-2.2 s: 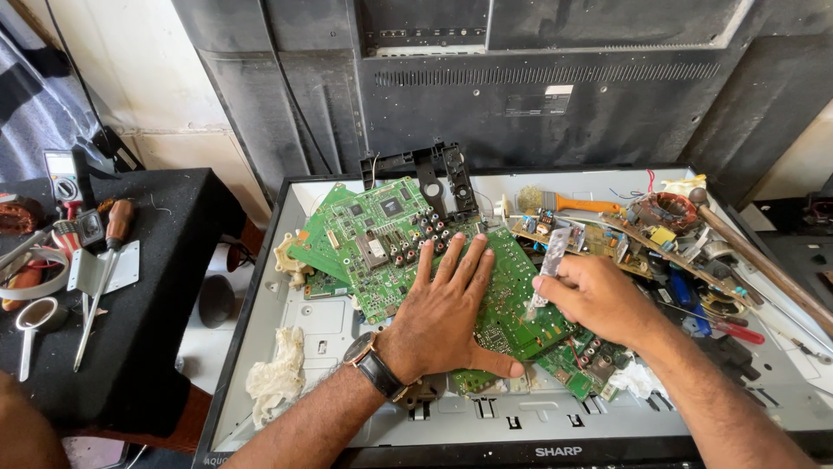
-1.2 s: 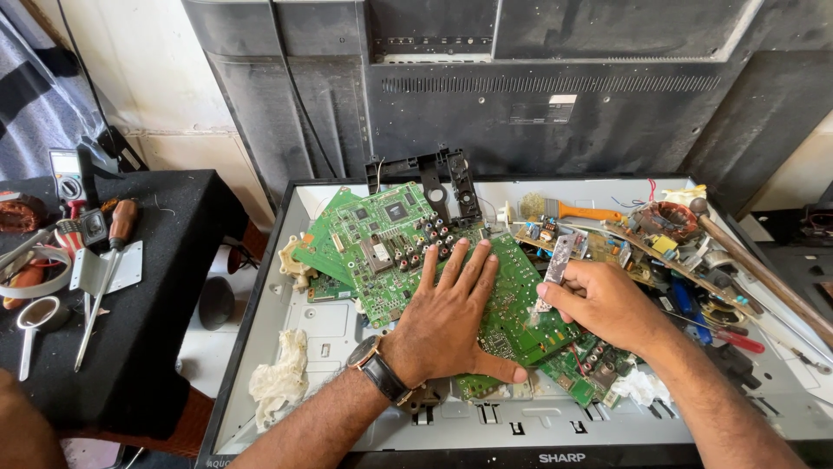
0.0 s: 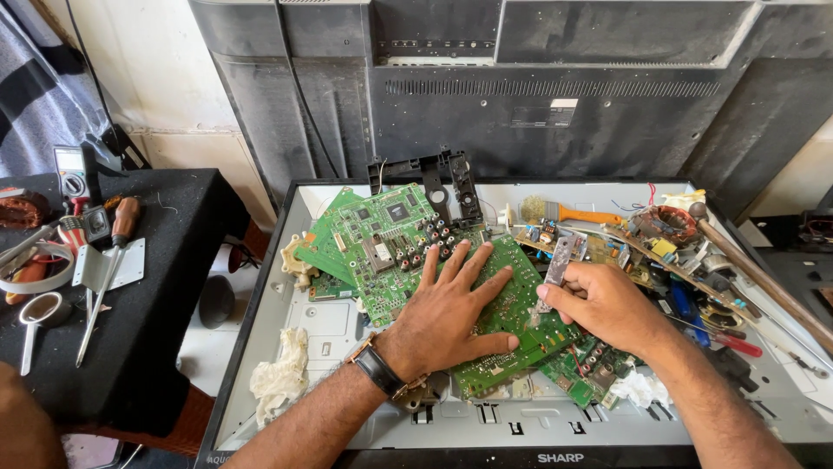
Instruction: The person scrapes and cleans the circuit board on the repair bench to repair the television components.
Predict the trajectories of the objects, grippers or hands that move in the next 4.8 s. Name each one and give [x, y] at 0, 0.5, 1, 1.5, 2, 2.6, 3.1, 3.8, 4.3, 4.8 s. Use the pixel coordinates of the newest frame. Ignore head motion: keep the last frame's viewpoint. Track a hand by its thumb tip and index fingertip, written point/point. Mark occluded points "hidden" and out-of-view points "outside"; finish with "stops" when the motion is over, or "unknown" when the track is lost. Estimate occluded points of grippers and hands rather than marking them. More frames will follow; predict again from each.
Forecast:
left hand: [526, 346]/[506, 270] [483, 301]/[495, 269] [488, 304]/[499, 273] [484, 304]/[496, 276] [489, 304]/[494, 279] [528, 358]/[502, 268] stops

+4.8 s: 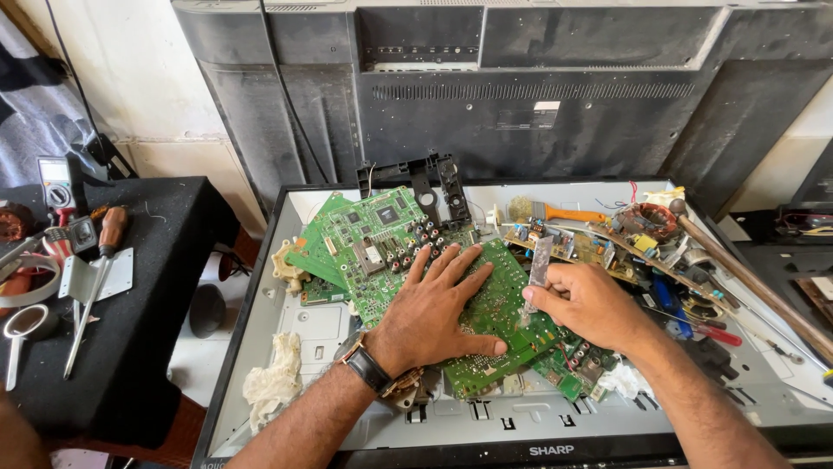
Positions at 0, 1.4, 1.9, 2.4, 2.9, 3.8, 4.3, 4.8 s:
right hand: [537, 293]/[550, 316] [534, 292]/[555, 320] [528, 297]/[559, 318] [531, 293]/[567, 306] [529, 290]/[566, 306] [534, 284]/[558, 315] stops

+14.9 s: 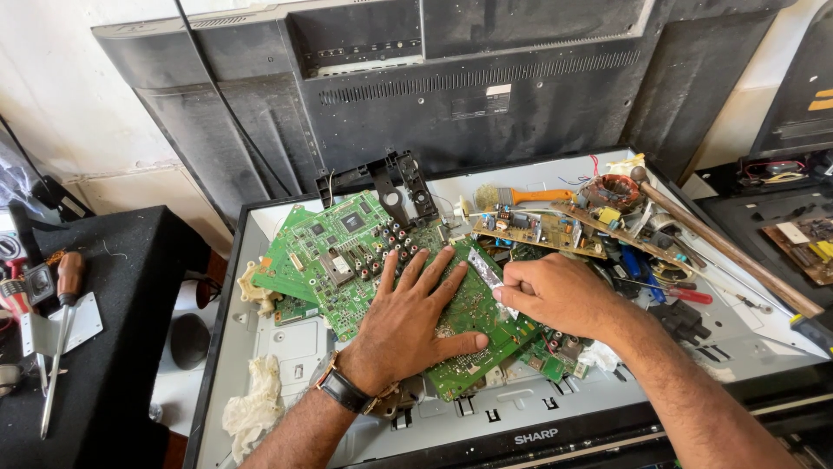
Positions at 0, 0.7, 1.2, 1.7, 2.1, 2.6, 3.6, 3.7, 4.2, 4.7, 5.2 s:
flat metal scraper blade: [492, 280] [491, 281] [489, 280] [489, 282] [489, 281] [490, 282] [488, 281] [489, 282] [489, 282] [503, 257] [506, 249]
green circuit board with soldered underside: [469, 318] [468, 318] [467, 318] [466, 319] [467, 319] [466, 319] [464, 319] [465, 320] [465, 319] [470, 318] [475, 340]
right hand: [497, 287]/[521, 306] [497, 287]/[519, 307] [496, 287]/[521, 307] [496, 286]/[521, 306] [496, 286]/[521, 307] [497, 288]/[521, 308] [501, 293]/[520, 310] [499, 295]/[522, 309] [500, 294]/[524, 309] [515, 272]/[530, 298] [521, 268]/[529, 282]

